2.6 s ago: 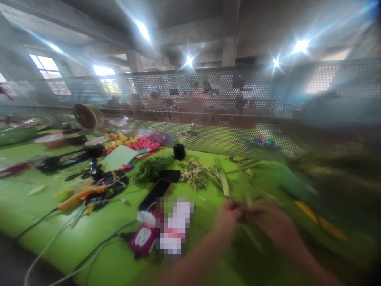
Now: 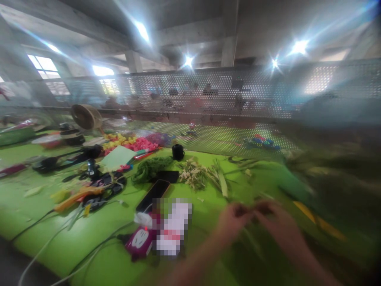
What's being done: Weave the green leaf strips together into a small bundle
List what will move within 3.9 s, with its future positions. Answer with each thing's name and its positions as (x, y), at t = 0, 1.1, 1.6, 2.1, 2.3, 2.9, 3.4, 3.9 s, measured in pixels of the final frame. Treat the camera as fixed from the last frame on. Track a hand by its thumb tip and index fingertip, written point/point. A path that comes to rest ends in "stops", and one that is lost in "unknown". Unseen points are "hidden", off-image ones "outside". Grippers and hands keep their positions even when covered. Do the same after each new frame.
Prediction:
left hand: (253, 215)/(251, 217) (252, 217)/(254, 218) (244, 215)/(245, 215) (249, 215)/(251, 218) (245, 212)/(246, 215) (250, 215)/(249, 216) (244, 216)/(243, 212) (248, 211)/(246, 214)

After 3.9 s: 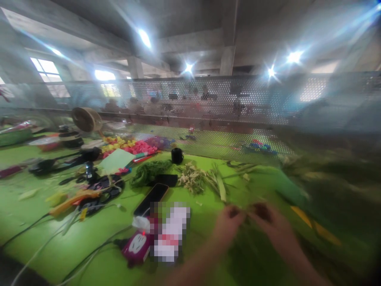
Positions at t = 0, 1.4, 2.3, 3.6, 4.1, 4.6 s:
right hand: (252, 213)/(252, 209) (249, 217)/(245, 220) (249, 218)/(245, 218) (248, 217)/(247, 220) (252, 215)/(248, 212) (251, 218)/(247, 218)

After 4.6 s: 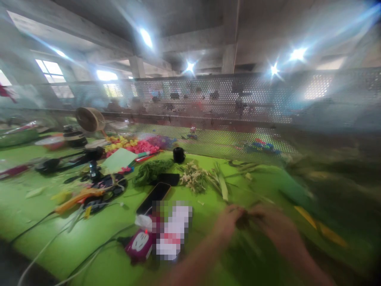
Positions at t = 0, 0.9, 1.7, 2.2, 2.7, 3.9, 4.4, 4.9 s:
left hand: (244, 211)/(246, 219) (248, 217)/(249, 219) (245, 226)/(244, 217) (256, 222)/(249, 215) (255, 216)/(251, 216) (247, 216)/(246, 219) (248, 217)/(249, 219) (250, 217)/(249, 216)
right hand: (254, 218)/(250, 217) (254, 218)/(249, 218) (270, 205)/(267, 204) (259, 213)/(255, 213) (257, 215)/(254, 217) (253, 217)/(254, 219) (256, 213)/(255, 219) (255, 212)/(256, 219)

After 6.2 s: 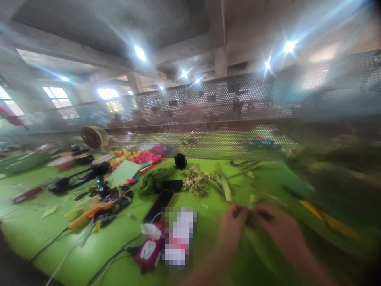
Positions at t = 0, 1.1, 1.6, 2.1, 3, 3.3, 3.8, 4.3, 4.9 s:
small bundle of green leaf strips: (249, 211) (242, 209) (236, 204) (243, 211) (256, 222) (246, 217) (241, 211) (240, 207) (253, 214)
left hand: (250, 211)/(249, 213) (244, 205)/(240, 208) (236, 201)/(234, 202) (243, 206)/(239, 207) (258, 221)/(253, 217) (243, 206)/(240, 205) (239, 201)/(237, 202) (238, 202)/(236, 203) (255, 219)/(251, 218)
right hand: (256, 213)/(251, 214) (264, 205)/(261, 205) (262, 211)/(260, 216) (263, 217)/(261, 219) (262, 209)/(259, 208) (264, 210)/(262, 208) (250, 220)/(247, 220) (258, 219)/(258, 220) (255, 213)/(258, 219)

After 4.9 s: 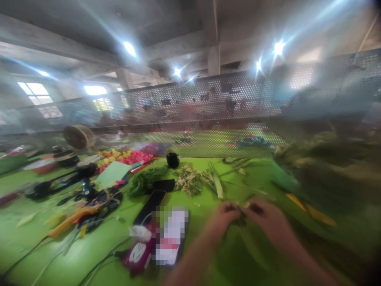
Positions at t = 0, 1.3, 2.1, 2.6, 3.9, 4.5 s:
left hand: (244, 215)/(241, 214) (246, 217)/(241, 215) (242, 224)/(244, 223) (240, 210)/(236, 208) (235, 211)/(233, 210) (244, 215)/(238, 213)

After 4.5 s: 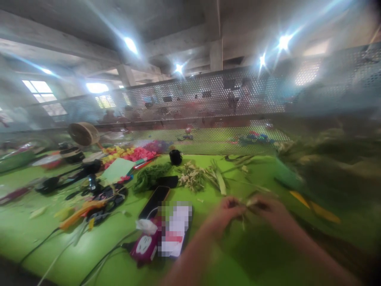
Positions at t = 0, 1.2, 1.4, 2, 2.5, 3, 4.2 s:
left hand: (247, 211)/(242, 208) (241, 204)/(237, 204) (239, 210)/(238, 208) (246, 210)/(241, 207) (241, 207)/(238, 208) stops
right hand: (250, 206)/(248, 210) (249, 210)/(242, 211) (251, 214)/(246, 220) (248, 206)/(247, 209) (248, 212)/(244, 218) (247, 206)/(246, 207) (249, 209)/(245, 212)

